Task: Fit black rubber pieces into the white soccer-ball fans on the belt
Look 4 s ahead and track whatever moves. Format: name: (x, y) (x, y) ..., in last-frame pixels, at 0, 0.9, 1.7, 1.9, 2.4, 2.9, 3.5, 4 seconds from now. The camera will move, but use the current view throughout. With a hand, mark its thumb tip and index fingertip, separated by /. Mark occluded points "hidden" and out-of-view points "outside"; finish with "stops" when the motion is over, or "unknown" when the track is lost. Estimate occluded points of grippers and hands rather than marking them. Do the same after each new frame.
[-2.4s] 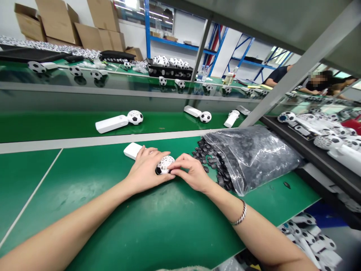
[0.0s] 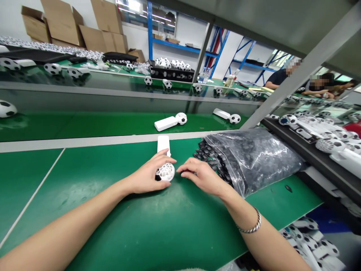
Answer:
white soccer-ball fan: (165, 160) (164, 161) (166, 159) (170, 162) (173, 161) (175, 162) (174, 160) (147, 119)
black rubber piece: hidden (170, 178) (169, 178) (162, 179) (154, 173) (156, 173) (157, 173) hidden
black rubber piece: hidden hidden (190, 170) (190, 171) (176, 169) (170, 174) (168, 171) hidden
left hand: (167, 182)/(178, 164) (171, 182)/(178, 164) (173, 186)/(174, 164) (167, 187)/(174, 165) (169, 179)/(170, 160) (167, 176)/(172, 160) (168, 175)/(171, 162) (141, 118)/(133, 113)
right hand: (183, 174)/(177, 173) (174, 177)/(173, 179) (191, 165)/(189, 163) (189, 163)/(185, 163) (180, 170)/(177, 169) (174, 172)/(170, 174) (169, 170)/(173, 168) (177, 169)/(176, 167)

